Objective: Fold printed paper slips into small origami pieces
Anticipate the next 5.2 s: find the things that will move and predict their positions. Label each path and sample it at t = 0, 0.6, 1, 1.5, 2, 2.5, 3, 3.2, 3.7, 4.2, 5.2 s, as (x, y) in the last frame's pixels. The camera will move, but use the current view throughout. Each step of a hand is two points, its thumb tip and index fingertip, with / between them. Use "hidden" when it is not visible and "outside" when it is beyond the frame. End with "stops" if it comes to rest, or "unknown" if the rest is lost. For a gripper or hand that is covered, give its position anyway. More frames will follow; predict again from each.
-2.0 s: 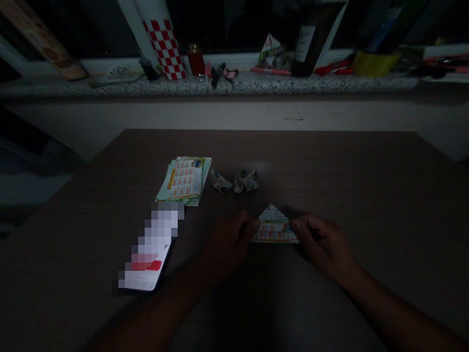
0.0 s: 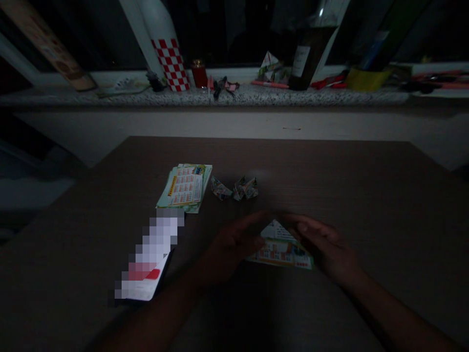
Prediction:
triangular folded printed paper slip: (277, 246) (271, 248) (272, 247) (270, 246) (270, 245) (269, 244) (268, 240) stops
left hand: (266, 242)/(270, 216) (267, 251)/(271, 223) (245, 231)/(251, 221) (258, 260)/(263, 244) (256, 257)/(263, 246) (258, 258)/(262, 248) (262, 252)/(261, 250) (263, 255)/(263, 249) (260, 251)/(261, 248) (263, 247)/(263, 248) (261, 243)/(266, 237)
right hand: (296, 227)/(280, 220) (288, 244)/(286, 244) (284, 236)/(275, 221) (287, 263)/(276, 251) (283, 265)/(269, 254) (283, 265)/(267, 255) (284, 258)/(267, 248) (285, 254)/(267, 245) (286, 252)/(270, 246) (283, 247)/(270, 237) (280, 240)/(270, 237)

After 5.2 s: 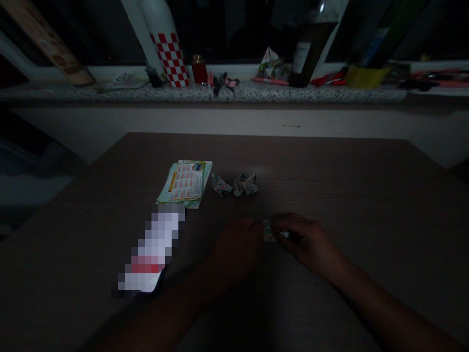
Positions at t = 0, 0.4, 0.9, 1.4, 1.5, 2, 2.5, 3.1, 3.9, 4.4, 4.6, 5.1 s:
left hand: (260, 237)/(265, 232) (262, 237)/(265, 231) (262, 237)/(265, 230) (262, 236)/(265, 229) (262, 236)/(265, 228) (269, 238)/(265, 228) (275, 238)/(263, 227) (254, 238)/(251, 215) (264, 238)/(261, 227) (273, 240)/(268, 223) (273, 238)/(272, 227) (277, 240)/(270, 234)
right hand: (278, 234)/(269, 231) (271, 239)/(268, 234) (270, 236)/(266, 235) (287, 237)/(282, 230) (290, 236)/(285, 231) (284, 237)/(285, 241) (284, 237)/(285, 241) (285, 237)/(285, 241) (284, 237)/(285, 239) (280, 242)/(274, 235) (277, 239)/(278, 242) (280, 233)/(280, 226)

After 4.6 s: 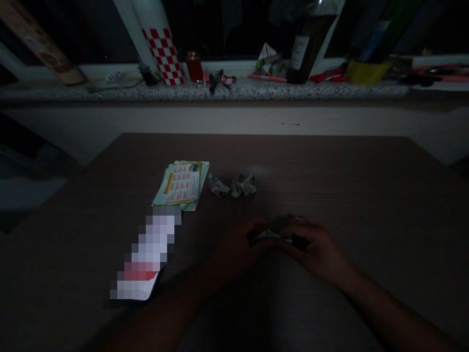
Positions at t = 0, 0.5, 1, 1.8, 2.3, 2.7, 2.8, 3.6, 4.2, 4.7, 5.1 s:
triangular folded printed paper slip: (270, 236) (270, 233) (270, 245) (262, 248) (270, 265) (271, 270) (273, 271) (265, 248) (259, 246) (272, 238) (265, 218)
left hand: (273, 241)/(271, 230) (277, 244)/(270, 237) (278, 244)/(270, 250) (263, 231)/(258, 240) (274, 248)/(268, 254) (271, 257)/(265, 261) (272, 257)/(265, 261) (260, 226)/(262, 238) (258, 225)/(257, 236) (273, 243)/(271, 241) (271, 240)/(273, 244)
right hand: (277, 242)/(277, 245) (279, 237)/(279, 229) (282, 238)/(282, 237) (274, 249)/(274, 251) (281, 241)/(285, 250) (280, 243)/(287, 251) (280, 242)/(286, 251) (266, 261)/(275, 265) (275, 246)/(276, 245) (280, 238)/(282, 240) (282, 228)/(284, 229)

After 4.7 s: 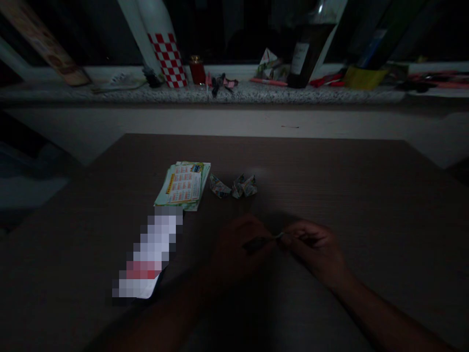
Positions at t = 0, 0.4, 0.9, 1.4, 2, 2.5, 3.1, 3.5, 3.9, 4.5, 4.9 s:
triangular folded printed paper slip: (273, 238) (266, 218) (274, 228) (268, 232) (267, 225) (271, 231) (270, 221) (277, 217) (284, 215) (284, 212) (278, 211)
left hand: (274, 243)/(271, 241) (272, 240)/(273, 244) (271, 229)/(269, 232) (272, 219)/(269, 229) (270, 211)/(269, 221) (271, 215)/(268, 227) (267, 212)/(268, 222) (269, 217)/(268, 210) (262, 228)/(274, 222) (270, 222)/(273, 219) (264, 219)/(264, 221)
right hand: (280, 238)/(282, 240) (283, 228)/(284, 230) (275, 227)/(278, 225) (273, 214)/(278, 211) (271, 204)/(272, 213) (271, 209)/(276, 221) (275, 204)/(278, 220) (284, 200)/(283, 215) (285, 195)/(287, 209) (288, 193)/(289, 207) (284, 195)/(282, 199)

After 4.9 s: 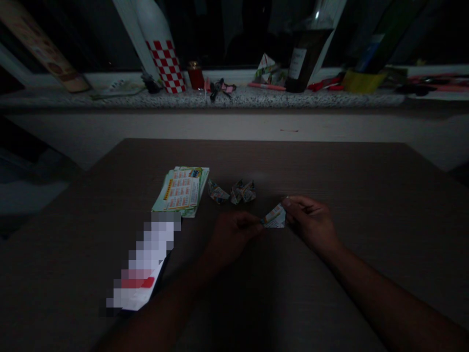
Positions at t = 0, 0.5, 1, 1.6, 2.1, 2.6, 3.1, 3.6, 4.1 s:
triangular folded printed paper slip: (276, 218) (268, 216) (267, 209) (269, 209) (273, 214) (270, 210) (282, 212) (277, 215) (270, 220)
left hand: (263, 226)/(263, 228) (251, 217)/(255, 216) (254, 218)/(254, 210) (257, 218)/(257, 213) (260, 220)/(260, 230) (257, 223)/(259, 229) (275, 239)/(276, 230) (276, 242)/(273, 251) (275, 243)/(272, 257)
right hand: (283, 202)/(281, 205) (284, 215)/(282, 218) (282, 216)/(280, 210) (284, 215)/(284, 218) (287, 213)/(289, 224) (287, 215)/(291, 212) (282, 225)/(288, 241) (281, 227)/(289, 243) (277, 241)/(280, 245)

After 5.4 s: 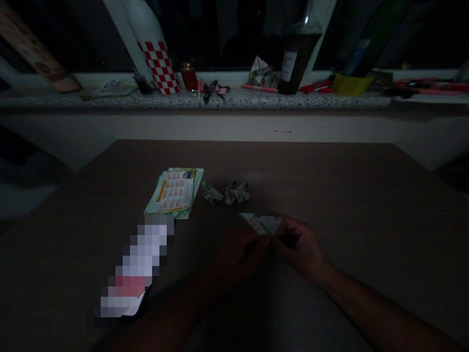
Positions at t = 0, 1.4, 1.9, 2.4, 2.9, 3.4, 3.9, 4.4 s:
triangular folded printed paper slip: (263, 226) (259, 240) (266, 273) (266, 280) (266, 284) (262, 263) (257, 237) (259, 230)
left hand: (268, 241)/(262, 258) (258, 227)/(254, 243) (272, 249)/(254, 264) (271, 260)/(255, 270) (272, 256)/(257, 271) (264, 239)/(252, 257) (253, 221)/(253, 232) (257, 223)/(261, 216)
right hand: (268, 243)/(280, 246) (270, 237)/(274, 249) (271, 245)/(274, 253) (273, 257)/(278, 260) (274, 254)/(280, 262) (270, 256)/(274, 256) (266, 232)/(266, 235) (264, 247)/(257, 226)

